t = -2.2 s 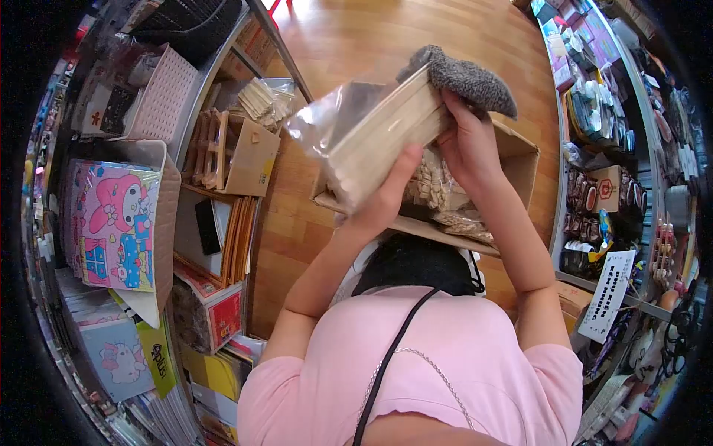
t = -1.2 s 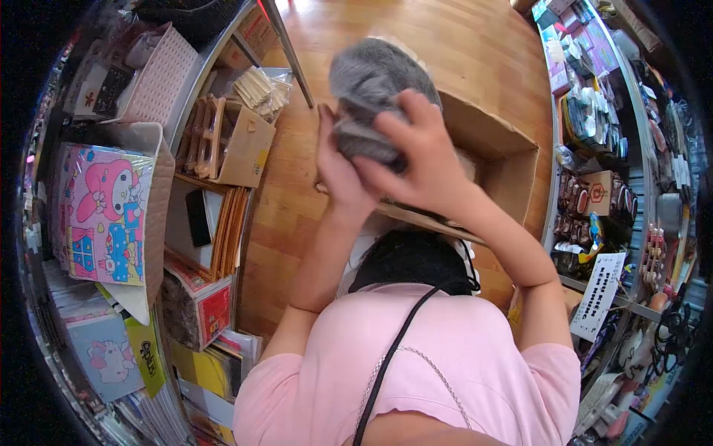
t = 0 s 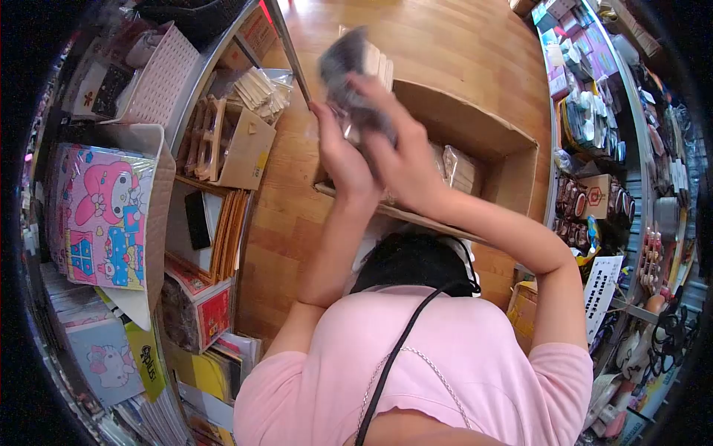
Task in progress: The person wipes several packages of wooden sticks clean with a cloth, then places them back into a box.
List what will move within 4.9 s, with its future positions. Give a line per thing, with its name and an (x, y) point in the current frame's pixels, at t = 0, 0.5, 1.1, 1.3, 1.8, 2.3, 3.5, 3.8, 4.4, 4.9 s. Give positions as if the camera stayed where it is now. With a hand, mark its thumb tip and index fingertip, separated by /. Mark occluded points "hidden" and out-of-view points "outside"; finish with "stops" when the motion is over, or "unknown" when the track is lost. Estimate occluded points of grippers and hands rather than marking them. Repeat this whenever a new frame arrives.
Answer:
gray cleaning cloth: (350, 80) (339, 82) (350, 53) (363, 39) (349, 35) (383, 26) (357, 103) (363, 92) (360, 92) (412, 79)
clear package of wooden sticks: (365, 89) (362, 80) (354, 96) (358, 108) (371, 113) (366, 103) (381, 105) (380, 112) (357, 113) (369, 118)
left hand: (311, 103)/(350, 73) (307, 92)/(341, 68) (312, 100)/(353, 71) (332, 117)/(350, 83) (318, 101)/(366, 79) (295, 99)/(348, 72) (314, 101)/(347, 77) (342, 102)/(354, 87) (323, 80)/(286, 74) (303, 95)/(291, 87)
right hand: (371, 128)/(356, 77) (373, 116)/(364, 71) (366, 82)/(357, 47) (369, 69)/(358, 49) (371, 71)/(358, 39) (393, 51)/(378, 22) (360, 122)/(352, 89) (362, 108)/(360, 76) (349, 112)/(369, 81) (408, 82)/(419, 68)

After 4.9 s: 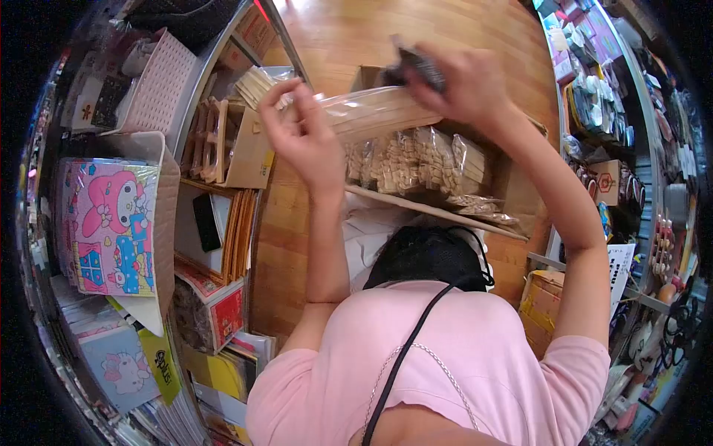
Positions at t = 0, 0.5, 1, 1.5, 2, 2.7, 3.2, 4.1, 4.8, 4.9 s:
gray cleaning cloth: (414, 69) (504, 108) (519, 111) (525, 114) (565, 108) (597, 183) (591, 174) (544, 150) (524, 145) (529, 133)
clear package of wooden sticks: (373, 111) (289, 85) (271, 84) (271, 86) (273, 92) stops
clear package of wooden sticks: hidden (471, 168) (471, 168) (471, 168) (471, 168) (475, 157) (453, 119) (452, 123) (432, 118) (429, 114)
left hand: (302, 92)/(290, 85) (270, 93)/(255, 94) (278, 92)/(270, 83) (274, 79)/(257, 65) (431, 94)/(434, 83) (483, 157)/(480, 136) (433, 98)/(418, 78) (453, 136)/(439, 105) (382, 101)/(413, 95) (373, 99)/(410, 91)
right hand: (411, 73)/(421, 57) (517, 93)/(518, 105) (540, 98)/(528, 92) (547, 99)/(533, 92) (589, 107)/(581, 89) (626, 192)/(620, 169) (621, 183)/(614, 157) (533, 137)/(545, 113) (519, 122)/(517, 105) (535, 117)/(532, 102)

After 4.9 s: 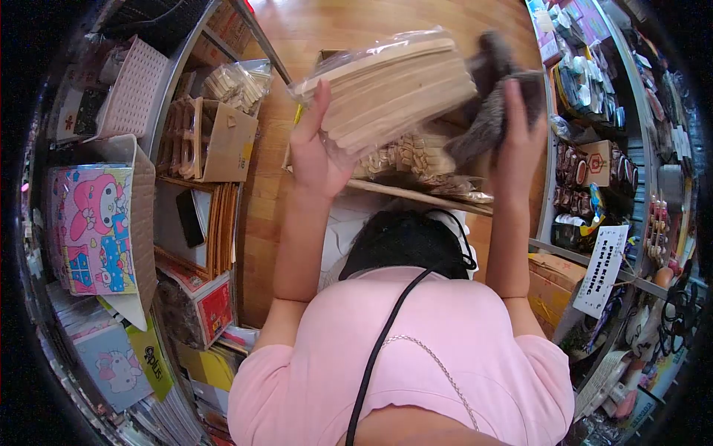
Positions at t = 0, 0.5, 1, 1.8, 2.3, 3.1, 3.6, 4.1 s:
gray cleaning cloth: (496, 103) (380, 70) (335, 77) (334, 64) (361, 66) (324, 56) (372, 65) (464, 28)
clear package of wooden sticks: (388, 91) (411, 72) (382, 69) (384, 50) (346, 91) (339, 91) (344, 98) (311, 89)
left hand: (316, 80)/(362, 69) (291, 100)/(350, 62) (277, 104)/(321, 72) (274, 93)/(326, 65) (275, 87)/(323, 81) (264, 97)/(312, 77) (276, 101)/(316, 89) (224, 119)/(270, 75)
right hand: (499, 85)/(498, 71) (351, 99)/(327, 54) (321, 129)/(297, 89) (313, 109)/(274, 77) (337, 44)/(345, 34) (330, 72)/(312, 36) (355, 48)/(363, 43) outside

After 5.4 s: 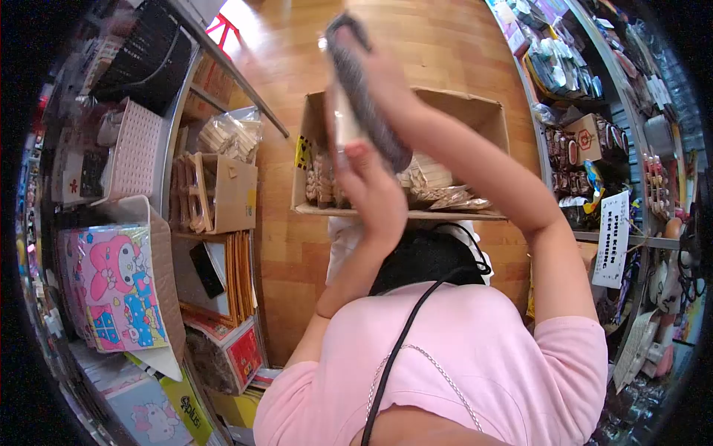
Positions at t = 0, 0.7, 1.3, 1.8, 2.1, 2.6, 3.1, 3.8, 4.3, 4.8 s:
gray cleaning cloth: (362, 91) (341, 109) (374, 87) (374, 95) (345, 88) (346, 93) (333, 101) (382, 98) (426, 125) (375, 111)
clear package of wooden sticks: (345, 109) (327, 110) (362, 105) (347, 116) (326, 119) (322, 118) (361, 81) (264, 77) (365, 87) (366, 47)
left hand: (330, 145)/(338, 133) (309, 129)/(326, 102) (337, 132)/(339, 113) (294, 122)/(328, 92) (273, 128)/(303, 99) (268, 135)/(295, 106) (269, 133)/(298, 97) (198, 132)/(221, 101) (340, 150)/(378, 130) (360, 130)/(343, 108)
right hand: (336, 43)/(332, 43) (326, 60)/(326, 38) (360, 52)/(349, 48) (357, 66)/(347, 42) (332, 85)/(312, 64) (335, 82)/(318, 65) (309, 122)/(281, 110) (387, 32)/(373, 55) (409, 35)/(367, 68) (412, 49)/(376, 61)

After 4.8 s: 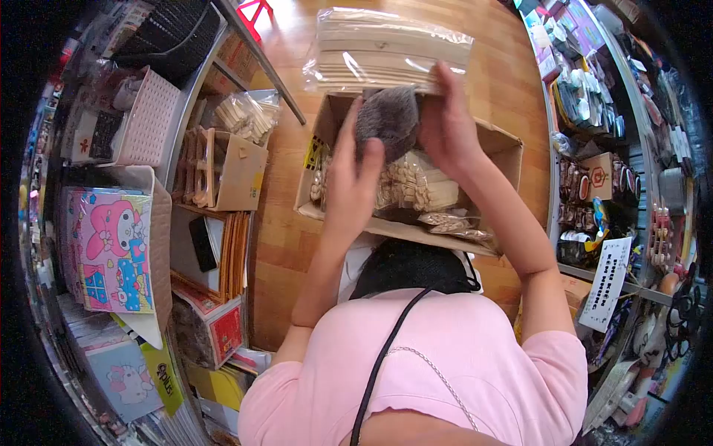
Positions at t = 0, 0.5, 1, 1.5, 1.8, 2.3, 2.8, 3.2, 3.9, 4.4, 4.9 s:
gray cleaning cloth: (388, 120) (307, 137) (424, 78) (422, 104) (337, 63) (357, 55) (333, 46) (389, 76) (334, 64) (336, 64) (350, 73)
clear package of wooden sticks: (390, 54) (429, 61) (392, 88) (376, 90) (386, 105) (396, 107) (388, 105) (372, 90) (378, 90) stops
left hand: (369, 138)/(357, 112) (284, 139)/(281, 123) (416, 94)/(419, 49) (410, 118)/(424, 72) (342, 88)/(341, 41) (362, 70)/(354, 26) (329, 77)/(335, 21) (375, 105)/(392, 47) (351, 97)/(335, 49) (350, 96)/(345, 44) (356, 111)/(351, 56)
right hand: (436, 63)/(398, 69) (446, 80)/(441, 61) (470, 84)/(406, 70) (434, 86)/(400, 75) (418, 101)/(399, 89) (423, 103)/(410, 90) (433, 100)/(400, 92) (431, 92)/(402, 85) (432, 91)/(407, 88) (435, 86)/(402, 74) (430, 87)/(398, 82)

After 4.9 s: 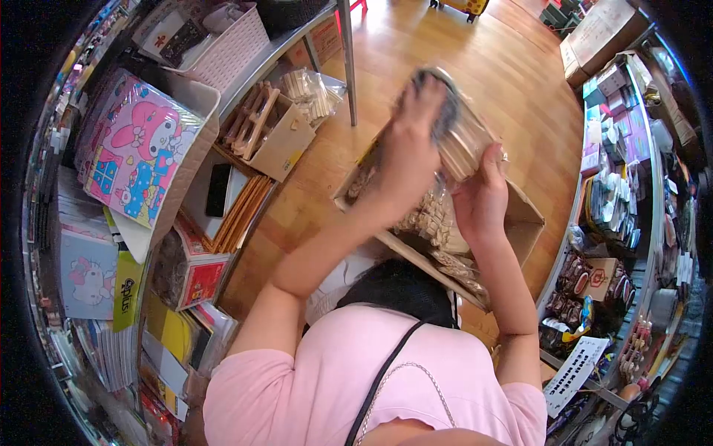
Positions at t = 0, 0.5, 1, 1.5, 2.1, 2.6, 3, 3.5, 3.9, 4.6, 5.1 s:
gray cleaning cloth: (439, 100) (401, 69) (322, 153) (335, 120) (336, 119) (316, 128) (324, 116) (556, 236) (558, 260) (564, 260) (565, 252)
clear package of wooden sticks: (459, 128) (435, 127) (400, 135) (315, 83) (304, 85) (311, 89) stops
clear package of wooden sticks: hidden hidden hidden hidden (461, 227) (461, 227) (461, 227) (462, 226) (462, 226) (473, 198) (451, 177)
left hand: (429, 134)/(447, 87) (387, 88)/(395, 47) (361, 104)/(370, 123) (309, 100)/(317, 102) (318, 99)/(324, 100) (307, 114)/(306, 108) (304, 103)/(299, 80) (524, 234)/(557, 200) (459, 243)/(461, 215) (472, 213)/(469, 192) (450, 197)/(458, 165)
right hand: (498, 140)/(472, 125) (486, 142)/(455, 129) (468, 125)/(445, 130) (492, 109)/(474, 105) (498, 107)/(478, 102) (543, 130)/(525, 114) (496, 183)/(490, 174) (586, 231)/(571, 206) (592, 265)/(584, 244) (596, 265)/(592, 247) (595, 256)/(589, 237)

